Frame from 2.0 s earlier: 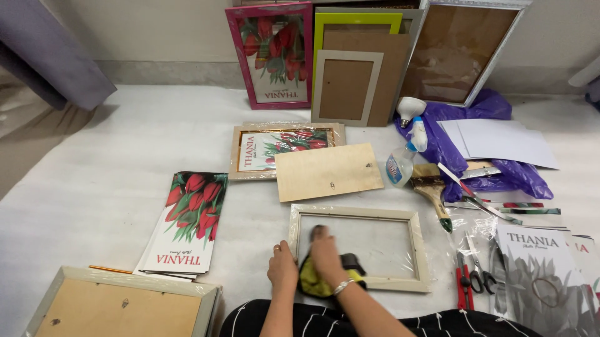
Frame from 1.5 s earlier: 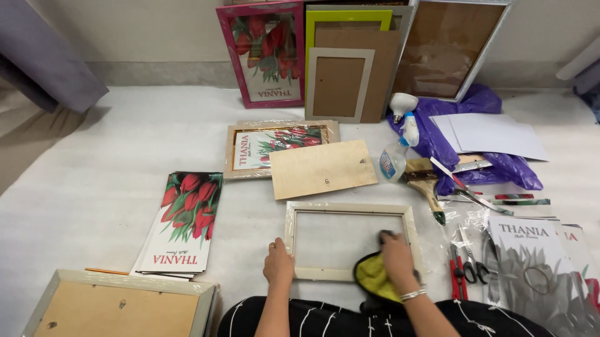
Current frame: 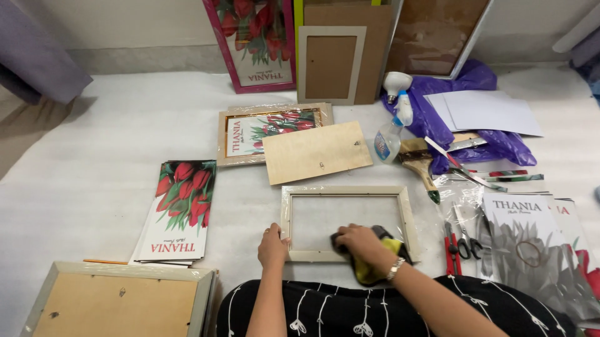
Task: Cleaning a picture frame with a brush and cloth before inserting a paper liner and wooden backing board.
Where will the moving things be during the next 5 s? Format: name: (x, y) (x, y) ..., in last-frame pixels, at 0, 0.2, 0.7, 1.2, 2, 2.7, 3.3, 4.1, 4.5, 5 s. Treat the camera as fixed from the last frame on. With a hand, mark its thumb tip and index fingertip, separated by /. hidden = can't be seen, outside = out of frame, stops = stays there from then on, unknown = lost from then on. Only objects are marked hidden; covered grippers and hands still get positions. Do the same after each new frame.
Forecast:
yellow and black cleaning cloth: (373, 255) (337, 253) (382, 248) (310, 245) (326, 241) (254, 225) (252, 223) (244, 225) (242, 227) (239, 240)
gray tulip print paper liner: (530, 250) (530, 250) (530, 250) (530, 250) (530, 250) (535, 253) (540, 249) (543, 251) (599, 191) (376, 238)
left hand: (287, 240)/(281, 235) (283, 240)/(279, 235) (283, 240)/(280, 235) (280, 240)/(277, 232) (336, 255)/(315, 217) (271, 235)/(242, 217) (274, 235)/(255, 218) (269, 232)/(246, 221) (265, 228)/(236, 221) (281, 242)/(278, 222)
right hand: (342, 244)/(342, 248) (301, 243)/(301, 245) (384, 219)/(380, 209) (289, 225)/(291, 208) (335, 221)/(337, 211) (511, 244)/(508, 245) (488, 236)/(500, 233) (515, 230)/(514, 235) (593, 214)/(597, 211) (351, 257)/(348, 248)

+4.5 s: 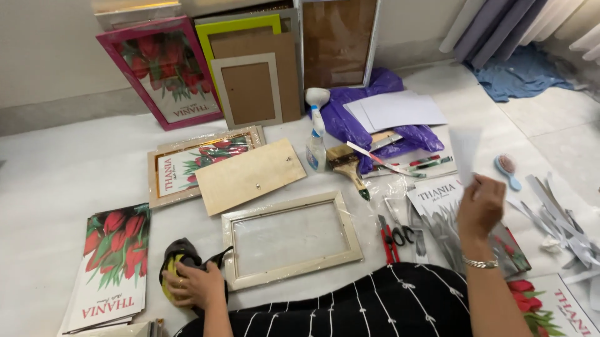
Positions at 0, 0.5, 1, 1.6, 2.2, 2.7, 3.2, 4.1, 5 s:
yellow and black cleaning cloth: (183, 269) (183, 282) stops
gray tulip print paper liner: (466, 164) (295, 247) (285, 268) (272, 248) (288, 247) (283, 241) stops
clear plastic film: (387, 198) (387, 198) (387, 198) (387, 198) (387, 198) (387, 198) (387, 198) (387, 198) (382, 213)
left hand: (209, 264)/(177, 264) (227, 273)/(221, 254) (247, 284)/(240, 246) (219, 269)/(220, 253) (238, 275)/(230, 247) (239, 271)/(238, 255) (243, 272)/(233, 248) (251, 272)/(238, 250) (230, 268)/(222, 257)
right hand: (476, 182)/(477, 179) (290, 271)/(285, 263) (299, 271)/(293, 264) (336, 236)/(335, 230) (337, 245)/(342, 231) (330, 244)/(332, 226) (326, 249)/(330, 228) (325, 251)/(329, 229) (386, 212)/(368, 222)

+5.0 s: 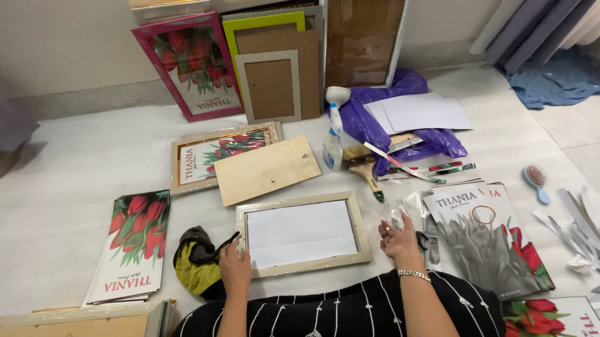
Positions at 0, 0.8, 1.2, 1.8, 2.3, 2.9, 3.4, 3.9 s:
clear plastic film: (401, 213) (302, 240) (299, 239) (298, 237) (301, 234) stops
left hand: (246, 253)/(239, 242) (236, 239)/(252, 234) (268, 260)/(256, 227) (247, 233)/(240, 219) (258, 242)/(256, 226) (263, 242)/(253, 221) (255, 245)/(255, 226) (263, 251)/(259, 225)
right hand: (405, 213)/(386, 221) (280, 295)/(273, 257) (335, 229)/(341, 209) (349, 231)/(351, 215) (343, 233)/(343, 218) (340, 234)/(342, 218) (336, 235)/(340, 219) (330, 237)/(341, 218)

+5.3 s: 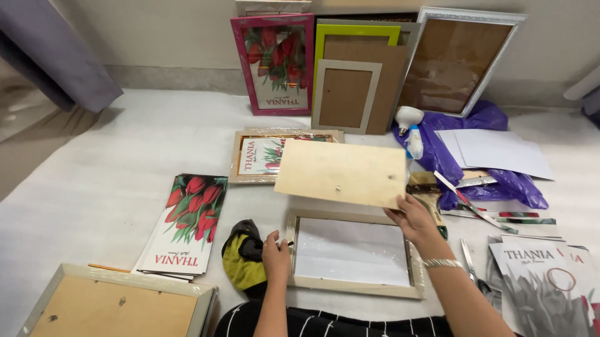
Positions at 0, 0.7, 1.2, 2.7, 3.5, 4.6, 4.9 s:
wooden backing board: (342, 173) (389, 251) (383, 253) (365, 254) (352, 252) stops
left hand: (284, 243)/(278, 234) (307, 265)/(308, 246) (315, 266)/(312, 246) (318, 267)/(301, 245) (304, 267)/(296, 243) (335, 276)/(337, 273) (353, 309)/(364, 285)
right hand: (400, 198)/(398, 194) (452, 274)/(450, 270) (444, 274)/(443, 272) (405, 273)/(428, 259) (392, 272)/(413, 260) (399, 286)/(410, 257) (399, 284)/(410, 257)

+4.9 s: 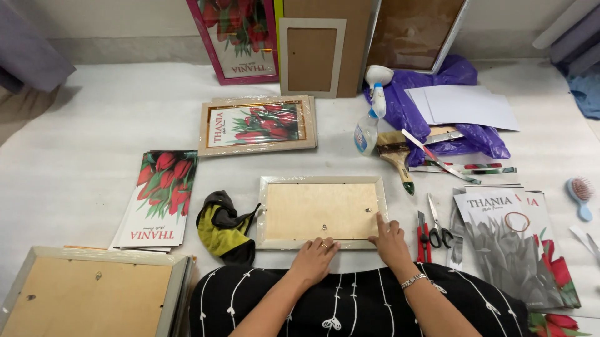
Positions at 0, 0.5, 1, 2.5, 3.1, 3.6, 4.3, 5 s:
wide wooden paintbrush: (396, 157) (396, 157) (396, 157) (396, 157) (396, 157) (432, 175) (393, 226) (388, 163)
left hand: (326, 264)/(336, 241) (334, 269)/(337, 247) (342, 263)/(344, 236) (336, 231)/(337, 194) (299, 243)/(286, 220) (273, 222)/(262, 211) stops
right hand: (370, 238)/(380, 213) (371, 237)/(382, 213) (364, 235)/(381, 211) (379, 224)/(384, 215) (411, 186)/(421, 187) (446, 175)/(456, 166) (388, 215)/(395, 220) (382, 167)/(386, 166)

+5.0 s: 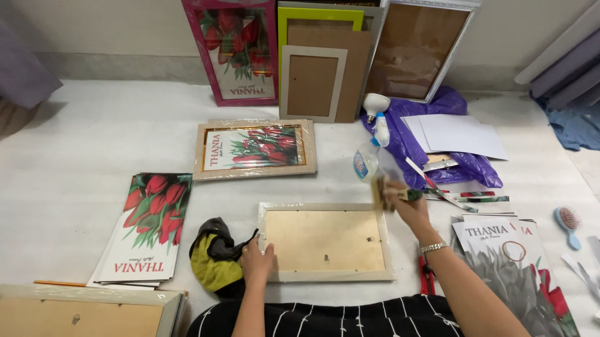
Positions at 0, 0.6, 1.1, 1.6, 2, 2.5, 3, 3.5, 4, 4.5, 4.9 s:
wide wooden paintbrush: (390, 194) (323, 204) (276, 203) (281, 265) (358, 262) (381, 255) (349, 253) (317, 254) (298, 252) (282, 253) (278, 249)
left hand: (270, 248)/(255, 241) (244, 235)/(245, 235) (221, 239)/(225, 237) (223, 240)/(228, 239) (227, 243)/(231, 243) (228, 241)/(232, 242) (230, 243)/(237, 242) (230, 239)/(237, 239) (230, 238)/(237, 235) stops
right hand: (385, 198)/(389, 196) (322, 214)/(318, 210) (272, 199)/(273, 194) (273, 263)/(273, 255) (357, 268)/(353, 257) (377, 257)/(368, 246) (349, 255)/(341, 250) (317, 255)/(309, 252) (294, 254)/(288, 250) (278, 255)/(275, 249) (272, 247)/(269, 244)

